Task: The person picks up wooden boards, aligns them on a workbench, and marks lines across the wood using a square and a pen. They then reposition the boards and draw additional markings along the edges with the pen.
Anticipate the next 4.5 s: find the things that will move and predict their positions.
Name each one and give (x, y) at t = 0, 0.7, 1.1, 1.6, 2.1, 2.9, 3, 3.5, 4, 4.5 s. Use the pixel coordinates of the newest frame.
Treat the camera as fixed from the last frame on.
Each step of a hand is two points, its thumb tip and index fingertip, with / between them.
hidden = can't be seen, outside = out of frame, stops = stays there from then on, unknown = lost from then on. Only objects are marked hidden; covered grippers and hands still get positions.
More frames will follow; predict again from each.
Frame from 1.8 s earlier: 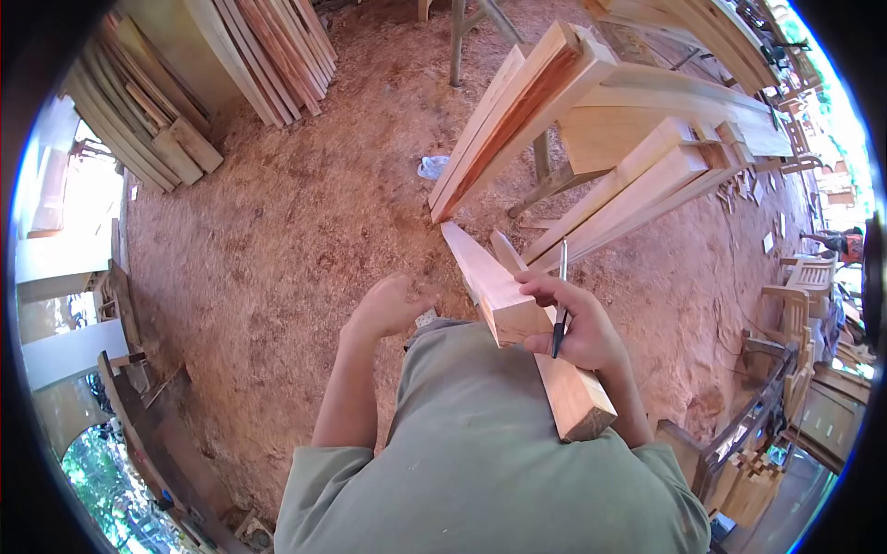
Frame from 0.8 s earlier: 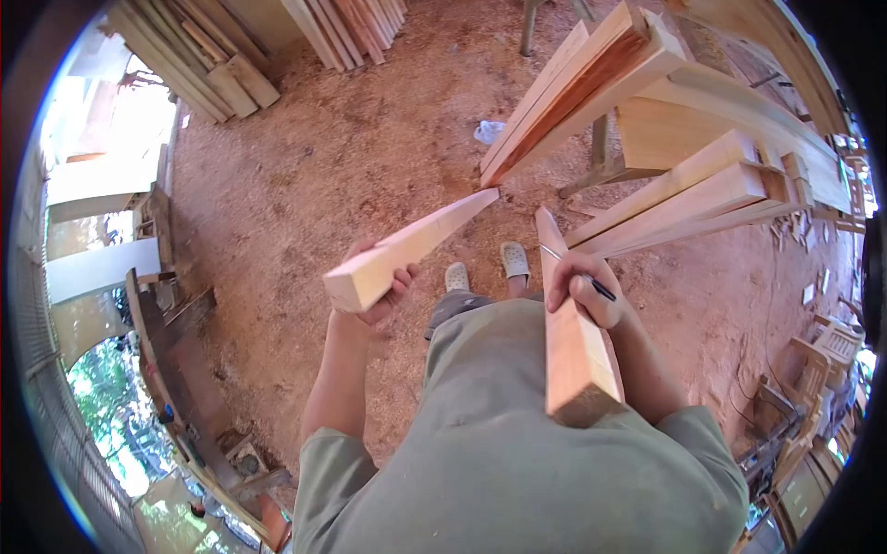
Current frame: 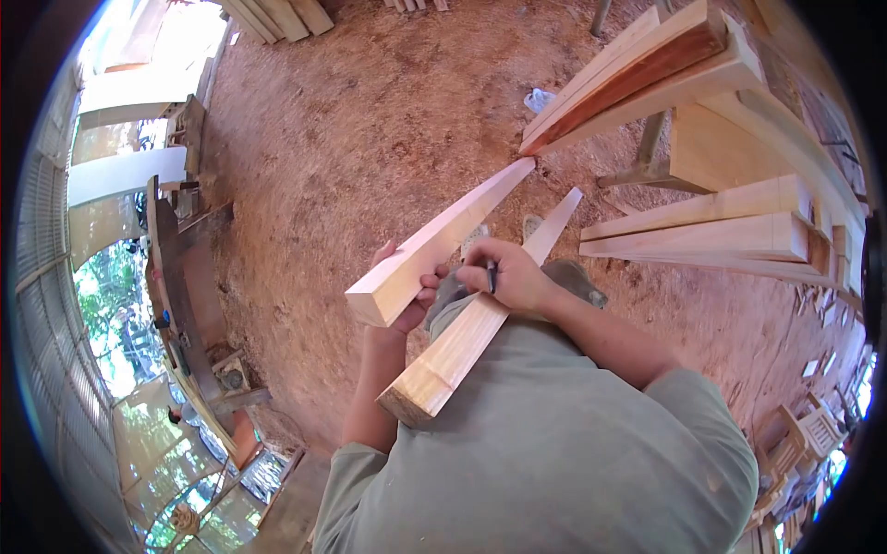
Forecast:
pale pinkish wooden board: (438, 241) (455, 249) (467, 254) (467, 253) (463, 238) (456, 208) (455, 200) (451, 191) (467, 213) (465, 191)
pale wooden board with dark end: (482, 314) (502, 296) (502, 296) (502, 296) (502, 296) (468, 270) (467, 270) (556, 276) (543, 299) (518, 253)
black and silver pen: (491, 276) (567, 214) (543, 204) (538, 197) (528, 214) (474, 265) (483, 265) (593, 273) (596, 288) (638, 324)
left hand: (387, 241)/(436, 239) (397, 288)/(443, 281) (405, 313)/(447, 304) (404, 315)/(444, 307) unknown
right hand: (462, 273)/(470, 273) (566, 205)/(555, 207) (532, 196)/(527, 202) (529, 191)/(523, 199) (521, 205)/(514, 213) (477, 296)/(460, 262) (482, 290)/(467, 260) (578, 282)/(575, 248) (568, 290)/(594, 258) (632, 311)/(637, 307)

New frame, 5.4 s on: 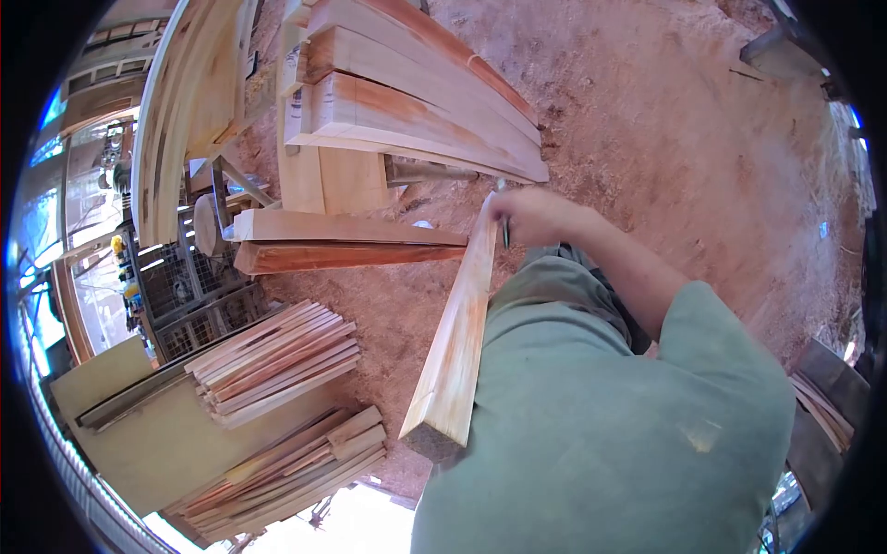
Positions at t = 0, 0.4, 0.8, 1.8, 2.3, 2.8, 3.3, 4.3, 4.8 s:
pale pinkish wooden board: hidden hidden (462, 307) (555, 273) (390, 200) (343, 163) (485, 76) outside outside
pale wooden board with dark end: (463, 319) (462, 319) (548, 246) (795, 218) (776, 252) (782, 242) (774, 164) hidden hidden
black and silver pen: (504, 219) (459, 267) (576, 256) (808, 239) hidden hidden hidden hidden hidden
left hand: (432, 357)/(422, 342) (433, 354)/(420, 340) (444, 327)/(428, 312) (506, 321)/(492, 308) (437, 297)/(421, 277) (460, 162)/(435, 142) (565, 19)/(557, 30) outside outside
right hand: (508, 231)/(497, 215) (488, 303)/(454, 287) (507, 248)/(495, 232) (792, 218)/(801, 216) (778, 255)/(792, 265) (779, 232)/(793, 243) (757, 159)/(768, 165) unknown

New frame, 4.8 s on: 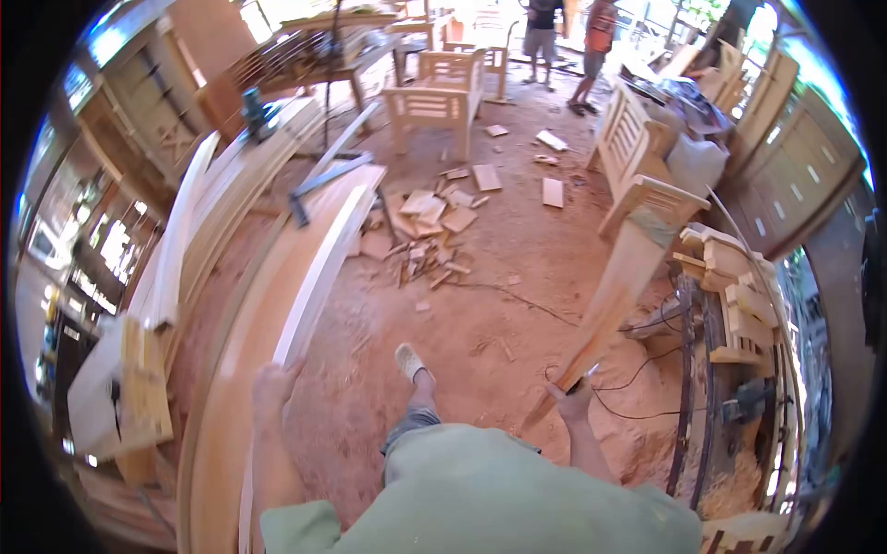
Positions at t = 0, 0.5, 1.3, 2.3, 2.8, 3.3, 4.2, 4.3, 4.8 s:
pale pinkish wooden board: (291, 349) (301, 321) (309, 338) (309, 338) (326, 342) (313, 344) (279, 361) (279, 361) (295, 325)
pale wooden board with dark end: (599, 325) (559, 267) (267, 247) (288, 331) (291, 322) (293, 327) (258, 371) (261, 370) (291, 322)
black and silver pen: (582, 378) (542, 320) (376, 219) (321, 238) (288, 259) (308, 227) (318, 233) (319, 233) (308, 230)
left hand: (303, 361)/(279, 375) (292, 311)/(274, 323) (234, 233)/(249, 227) (237, 476)/(251, 475) (225, 497)/(245, 497) (220, 496)/(231, 503) (225, 512)/(230, 511) (227, 512)/(233, 514) (221, 487)/(227, 497)
right hand: (549, 385)/(567, 374) (509, 326)/(525, 312) (383, 244)/(368, 234) (332, 254)/(311, 248) (292, 285)/(279, 275) (297, 248)/(296, 228) (309, 241)/(307, 228) (309, 240)/(306, 227) (299, 245)/(298, 231)

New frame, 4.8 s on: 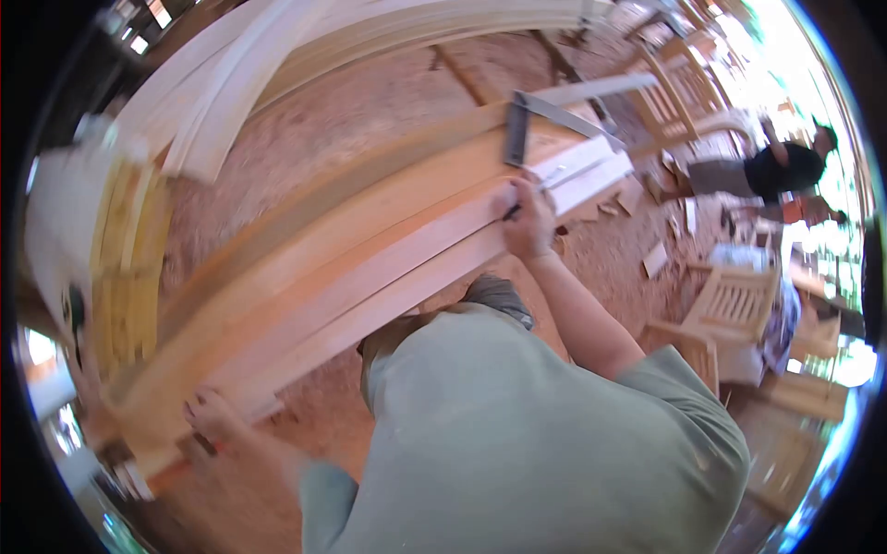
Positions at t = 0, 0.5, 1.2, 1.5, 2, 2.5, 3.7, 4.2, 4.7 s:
pale pinkish wooden board: (402, 259) (429, 237) (408, 235) (393, 231) (363, 204) (373, 214) (446, 326) (435, 277) (415, 246)
pale wooden board with dark end: (416, 287) (416, 277) (394, 267) (383, 260) (368, 227) (385, 240) (478, 373) (448, 315) (417, 280)
black and silver pen: (528, 198) (578, 152) (621, 146) (610, 142) (627, 143) hidden (619, 145) (617, 143) (618, 154)
left hand: (197, 390)/(201, 399) (447, 279)/(422, 249) (452, 268)/(438, 255) (538, 251)/(525, 238) (547, 246)/(533, 252) (329, 354)/(322, 365) (251, 369)/(266, 388) (245, 351)/(255, 373) (242, 338)/(253, 358)
right hand: (501, 200)/(513, 181) (554, 161)/(564, 147) (596, 144)/(602, 131) (598, 141)/(600, 135) (613, 136)/(610, 135) (593, 129)/(597, 135) (602, 137)/(615, 143) (606, 132)/(607, 147) (603, 148)/(607, 155)

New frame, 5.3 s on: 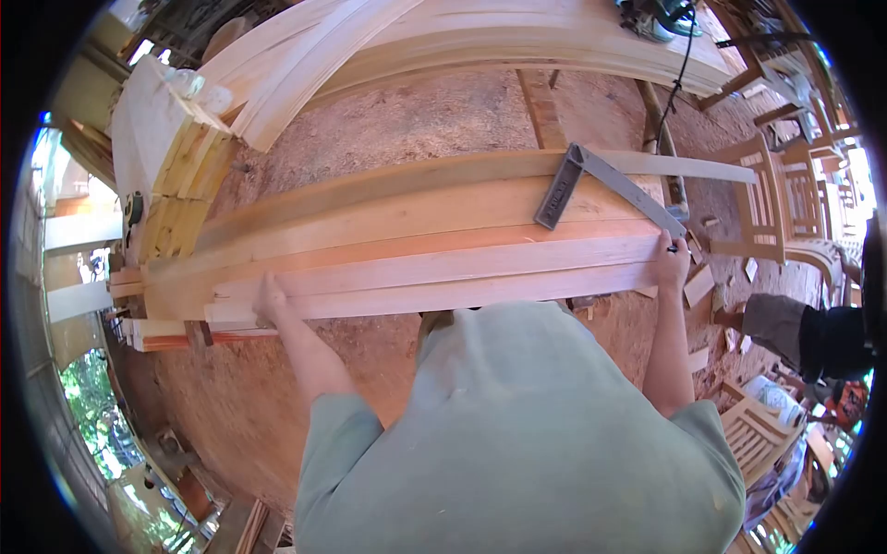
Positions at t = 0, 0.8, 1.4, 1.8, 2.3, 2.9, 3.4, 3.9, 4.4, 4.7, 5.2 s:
pale wooden board with dark end: (446, 295) (454, 278) stops
black and silver pen: (674, 247) (642, 189) (582, 168) (670, 204) (677, 223) (684, 229) (687, 234) (667, 225) (581, 211) stops
long thin wooden template strip: (450, 173) (425, 169) (454, 129) (475, 170) (515, 219) (525, 226) (532, 227) (419, 234) stops
metal try square: (590, 165) (590, 165) (519, 164) stops
left hand: (269, 269)/(273, 293) (440, 189)/(421, 180) (438, 153)/(415, 155) (396, 201)/(380, 199) (437, 242)/(410, 236) (491, 237)/(447, 233) (500, 238)/(454, 234) (507, 238)/(463, 234) (510, 242)/(469, 232) (509, 242)/(469, 232) (469, 256)/(436, 237)
right hand: (664, 229)/(668, 241) (616, 202)/(624, 179) (556, 182)/(561, 158) (642, 192)/(661, 181) (675, 207)/(670, 216) (681, 220)/(670, 227) (684, 221)/(679, 230) (640, 211)/(661, 200) (550, 224)/(565, 215) stops

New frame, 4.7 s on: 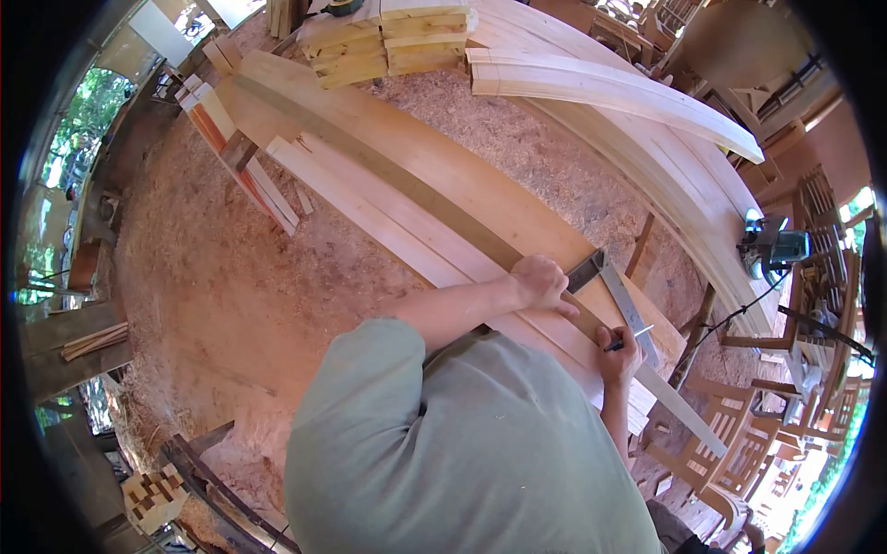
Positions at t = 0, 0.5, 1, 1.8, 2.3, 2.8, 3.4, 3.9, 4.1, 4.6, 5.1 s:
black and silver pen: (626, 339) (627, 340) (629, 339) (628, 345) (630, 345) (624, 343) (620, 341) (617, 340) (617, 341) (620, 347) (606, 353)
long thin wooden template strip: (493, 248) (501, 253) (501, 251) (501, 255) (516, 266) (577, 316) (582, 324) (579, 321) (580, 320) (583, 322) (565, 307)
left hand: (573, 320)/(546, 290) (542, 305)/(523, 272) (536, 298)/(517, 266) (536, 300)/(515, 270) (529, 294)/(517, 267) (525, 285)/(506, 262) (520, 281)/(501, 257) (516, 279)/(498, 256) (515, 278)/(496, 254) (523, 284)/(499, 256) (530, 292)/(506, 261)
right hand: (601, 331)/(613, 335) (601, 332)/(614, 335) (602, 332)/(615, 334) (604, 335)/(617, 335) (605, 337)/(618, 337) (596, 342)/(614, 341) (593, 344)/(606, 348) (597, 349)/(603, 349) stops

